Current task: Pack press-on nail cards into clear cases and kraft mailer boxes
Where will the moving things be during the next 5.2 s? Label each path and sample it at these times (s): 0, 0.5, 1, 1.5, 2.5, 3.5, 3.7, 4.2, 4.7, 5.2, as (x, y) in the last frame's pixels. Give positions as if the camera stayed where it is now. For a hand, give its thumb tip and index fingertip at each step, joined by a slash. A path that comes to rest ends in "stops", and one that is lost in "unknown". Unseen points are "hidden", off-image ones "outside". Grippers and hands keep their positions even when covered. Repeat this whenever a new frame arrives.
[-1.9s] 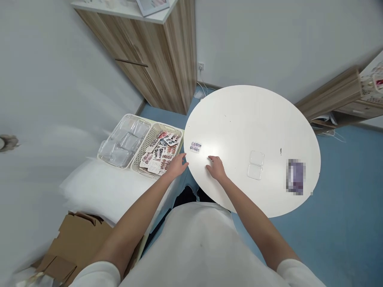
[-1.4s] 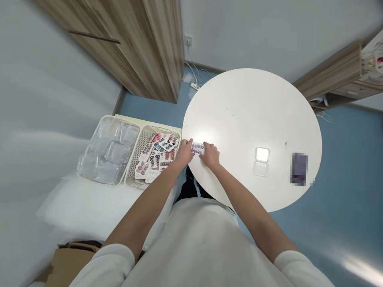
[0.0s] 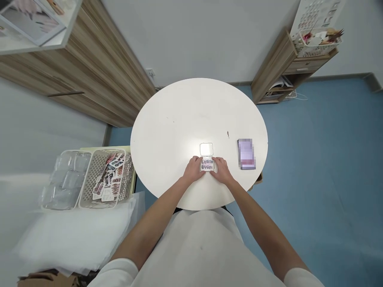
purple press-on nail card: (207, 164) (207, 163) (200, 173) (182, 197) (184, 205) (208, 186) (207, 184) (202, 181) (168, 173) (145, 159)
clear hinged plastic case: (206, 156) (206, 158) (201, 168) (183, 190) (184, 205) (208, 186) (207, 184) (202, 180) (168, 172) (145, 158)
left hand: (204, 173)/(204, 160) (204, 173)/(202, 157) (196, 175)/(192, 169) (176, 195)/(176, 189) (177, 201)/(181, 193) (202, 194)/(200, 183) (204, 194)/(204, 188) (197, 189)/(191, 179) (165, 183)/(162, 173) (143, 164)/(142, 159)
right hand: (212, 172)/(212, 159) (211, 171)/(212, 157) (204, 178)/(206, 167) (191, 200)/(194, 186) (194, 203)/(191, 194) (216, 193)/(216, 181) (215, 191)/(215, 179) (209, 186)/(210, 177) (174, 176)/(177, 168) (149, 165)/(153, 155)

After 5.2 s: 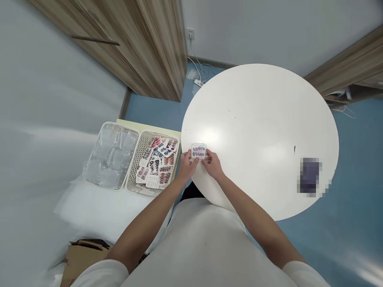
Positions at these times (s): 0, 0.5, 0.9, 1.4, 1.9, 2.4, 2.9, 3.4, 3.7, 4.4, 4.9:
red press-on nail card: (165, 177) (165, 177) (165, 177) (165, 177) (165, 177) (165, 177) (165, 177) (162, 179) (160, 179) (163, 224) (206, 243)
left hand: (198, 159)/(191, 150) (197, 157)/(189, 146) (201, 170)/(188, 158) (207, 212)/(200, 201) (177, 242)/(173, 228) (163, 231)/(161, 219) (162, 195)/(159, 185) (165, 189)/(160, 178) (162, 191)/(151, 180) (160, 237)/(164, 226) (196, 243)/(200, 233)
right hand: (203, 161)/(205, 149) (198, 160)/(206, 145) (204, 177)/(212, 155) (224, 211)/(219, 196) (192, 232)/(187, 219) (173, 224)/(172, 210) (167, 182)/(162, 177) (167, 172)/(164, 170) (161, 173)/(160, 170) (172, 230)/(173, 220) (222, 252)/(219, 232)

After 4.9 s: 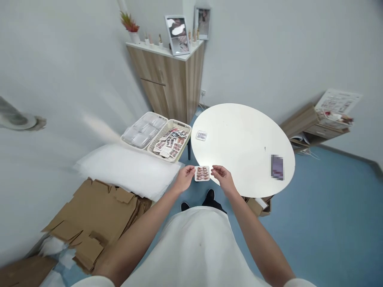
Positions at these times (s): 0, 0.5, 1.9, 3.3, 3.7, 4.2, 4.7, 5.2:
red press-on nail card: (202, 173) (225, 171) (175, 148) stops
white foam wrapping sheet: (129, 170) (129, 170) (129, 170) (138, 164) (166, 151) (213, 156) (226, 162) (228, 165)
left hand: (197, 169)/(198, 170) (226, 162)/(225, 160) (168, 149)/(167, 148) (167, 160)/(165, 162) (195, 166)/(195, 156) unknown
right hand: (213, 172)/(212, 167) (235, 173)/(230, 163) (187, 150)/(186, 144) (182, 155)/(181, 151) (186, 158)/(191, 148) (235, 160)/(231, 159) (242, 169)/(242, 172) (238, 166)/(240, 160)

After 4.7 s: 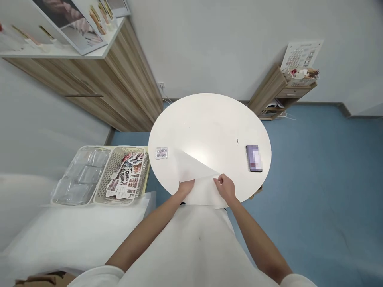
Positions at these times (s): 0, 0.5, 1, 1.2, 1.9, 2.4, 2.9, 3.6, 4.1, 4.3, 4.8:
purple press-on nail card: (162, 153) (162, 153) (162, 153) (162, 153) (167, 156) (207, 173) (212, 186) (209, 186) hidden hidden hidden
clear hinged plastic case: (162, 153) (162, 153) (162, 153) (162, 153) (167, 156) (207, 173) (212, 185) (209, 186) (210, 186) (213, 185) (210, 175)
white foam wrapping sheet: (199, 174) (204, 172) (207, 167) (203, 161) (211, 165) (211, 165) (211, 165) (209, 167) (212, 166) (212, 165) (209, 158)
right hand: (216, 180)/(217, 182) (214, 172)/(215, 163) (215, 172)/(219, 161) (204, 170)/(205, 160) (167, 170)/(173, 158) (213, 186)/(211, 176) (219, 198)/(214, 189) (214, 193)/(211, 186) (215, 198)/(214, 184) (222, 190)/(217, 182) (218, 173)/(215, 172)

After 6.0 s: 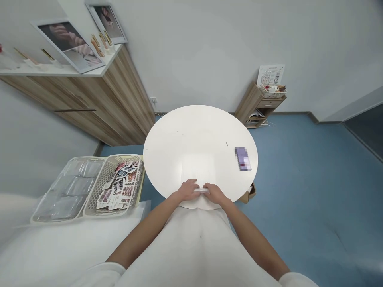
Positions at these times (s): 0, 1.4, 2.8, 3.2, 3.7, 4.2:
left hand: (200, 195)/(199, 190) (192, 191)/(195, 181) (189, 189)/(179, 184) (194, 186)/(194, 184) (201, 193)/(202, 188) (199, 189)/(201, 180)
right hand: (206, 194)/(203, 189) (203, 192)/(201, 181) (200, 188)/(199, 179) (199, 188)/(198, 180) (202, 183)/(200, 181) (206, 192)/(199, 178)

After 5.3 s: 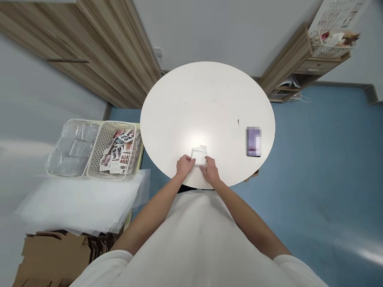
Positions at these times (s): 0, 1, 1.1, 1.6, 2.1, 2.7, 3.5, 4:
white foam wrapping sheet: (199, 156) (172, 150) (165, 146) (154, 137) stops
left hand: (195, 160)/(192, 161) (169, 164)/(165, 153) (162, 161)/(158, 150) (150, 152)/(148, 139) (154, 161)/(147, 149) (162, 186)/(162, 179) (91, 264)/(80, 264) outside/(75, 275)
right hand: (203, 165)/(205, 158) (172, 161)/(177, 149) (165, 157)/(170, 145) (153, 148)/(159, 137) (161, 152)/(165, 143) (171, 176)/(171, 173) (96, 242)/(83, 246) (81, 264)/(84, 259)

